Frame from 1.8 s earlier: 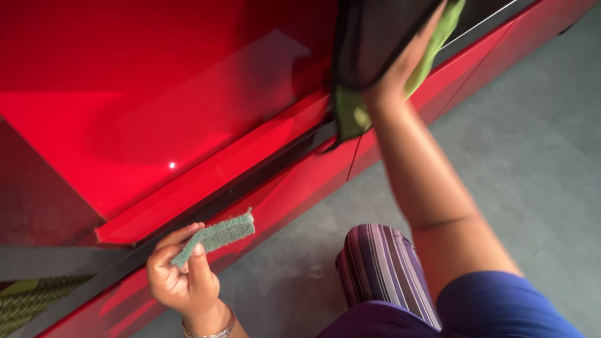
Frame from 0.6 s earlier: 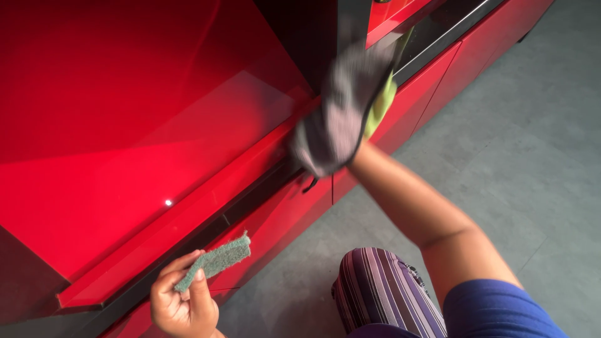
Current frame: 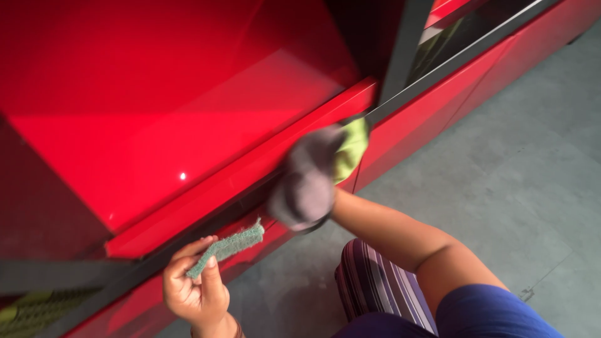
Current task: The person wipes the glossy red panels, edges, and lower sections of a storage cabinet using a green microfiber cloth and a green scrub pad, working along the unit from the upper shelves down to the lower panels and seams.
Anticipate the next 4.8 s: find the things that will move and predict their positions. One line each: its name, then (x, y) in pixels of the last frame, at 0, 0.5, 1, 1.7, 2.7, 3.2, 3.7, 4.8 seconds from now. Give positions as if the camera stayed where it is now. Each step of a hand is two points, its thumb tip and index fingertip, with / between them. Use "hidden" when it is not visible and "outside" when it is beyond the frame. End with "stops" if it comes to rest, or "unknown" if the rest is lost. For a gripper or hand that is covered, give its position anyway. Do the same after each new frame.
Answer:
green and grey microfiber cloth: (317, 174) (203, 226) (85, 263) (269, 206) (317, 169) (286, 191) (321, 183) (222, 254)
dark green scrub pad: (228, 247) (186, 329) outside outside (193, 253) (196, 244) (157, 275) (113, 300)
left hand: (211, 255)/(196, 256) (162, 335)/outside outside outside (171, 254)/(159, 259) (174, 243)/(161, 248) (128, 282)/(116, 289) (79, 326)/(68, 330)
right hand: (300, 170)/(291, 147) (190, 257)/(159, 249) (87, 291)/(31, 303) (262, 232)/(243, 228) (317, 188)/(306, 163) (286, 208)/(276, 198) (316, 180)/(316, 161) (210, 289)/(193, 281)

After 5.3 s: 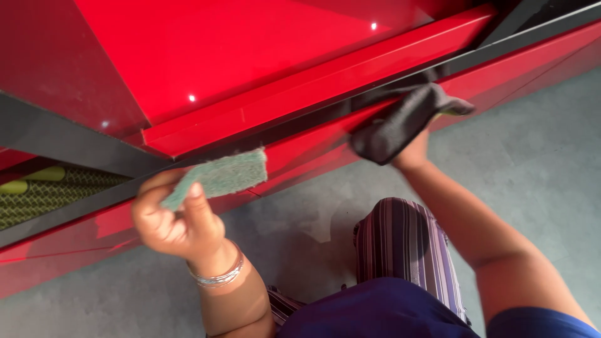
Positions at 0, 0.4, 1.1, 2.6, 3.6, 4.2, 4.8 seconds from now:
green and grey microfiber cloth: (404, 122) (283, 164) (339, 155) (377, 179) (330, 160) (233, 140) outside
dark green scrub pad: (222, 176) (238, 172) (240, 155) (369, 226) (319, 194) (248, 192) (249, 149)
left hand: (193, 183)/(170, 190) (215, 177)/(192, 180) (214, 159)/(195, 162) (358, 225)/(356, 214) (328, 182)/(330, 169) (154, 186)/(133, 172) outside
right hand: (367, 135)/(380, 115) (283, 183)/(274, 168) (316, 167)/(309, 157) (368, 174)/(357, 156) (338, 149)/(330, 131) (263, 171)/(259, 163) (280, 141)/(275, 133)

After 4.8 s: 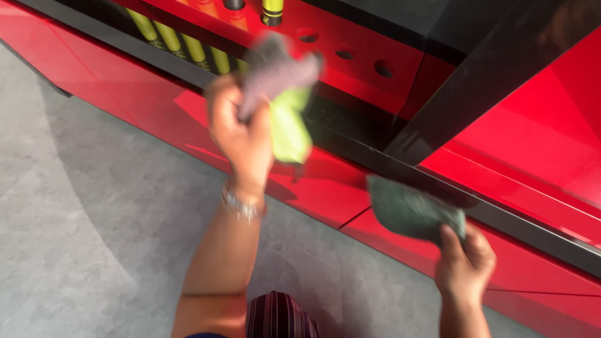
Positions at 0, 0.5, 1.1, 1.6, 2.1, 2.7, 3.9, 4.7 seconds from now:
green and grey microfiber cloth: (280, 94) (343, 96) (311, 71) (389, 192) (333, 166) (357, 218) (449, 226) (436, 189)
dark green scrub pad: (415, 212) (421, 229) (456, 232) (456, 247) (448, 261) (468, 284) (483, 287) (509, 261)
left hand: (263, 101)/(253, 95) (376, 128)/(371, 126) (336, 95)/(322, 72) (396, 205)/(398, 186) (374, 180)/(369, 173) (368, 222)/(373, 211) (440, 234)/(460, 229) (427, 218)/(446, 199)
right hand: (449, 229)/(455, 222) (457, 240)/(459, 236) (486, 250)/(489, 246) (487, 260)/(492, 254) (484, 279)/(486, 273) (507, 299)/(508, 291) (503, 290)/(498, 279) (510, 272)/(510, 260)

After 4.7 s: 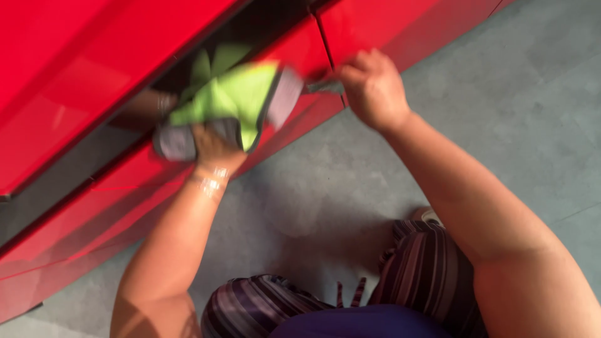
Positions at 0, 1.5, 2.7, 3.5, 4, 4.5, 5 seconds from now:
green and grey microfiber cloth: (230, 108) (247, 175) (254, 171) (270, 159) (266, 152) (207, 209) (214, 173)
dark green scrub pad: (326, 86) (424, 111) stops
left hand: (261, 126)/(247, 100) (251, 188)/(251, 179) (244, 194)/(246, 176) (244, 192)/(241, 172) (251, 189)/(246, 170) (184, 222)/(199, 202) (186, 212)/(199, 188)
right hand: (347, 85)/(331, 81) (301, 174)/(299, 161) (281, 152)/(270, 147) (293, 143)/(277, 134) (307, 131)/(287, 110) (238, 179)/(215, 180) (186, 197)/(186, 186)

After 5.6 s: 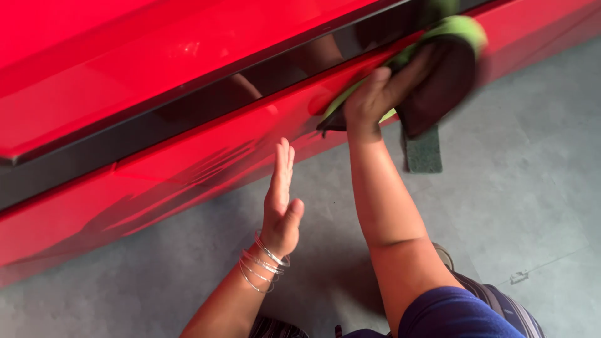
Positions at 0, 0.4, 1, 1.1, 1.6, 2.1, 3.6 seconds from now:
green and grey microfiber cloth: (427, 75) (341, 119) (392, 101) (397, 97) (417, 91) (451, 89) (374, 130)
dark green scrub pad: (424, 150) (424, 150) (424, 150) (424, 150) (424, 150) (424, 150) (472, 207)
left hand: (299, 199)/(277, 145) (364, 150)/(346, 98) (443, 126)/(443, 81) (444, 126)/(447, 83) (449, 122)/(454, 77) (452, 144)/(474, 98) (360, 152)/(352, 131)
right hand: (373, 75)/(417, 52) (348, 94)/(373, 69) (392, 80)/(412, 61) (418, 58)/(442, 39) (423, 79)/(439, 68) (426, 94)/(429, 73) (468, 198)/(475, 196)

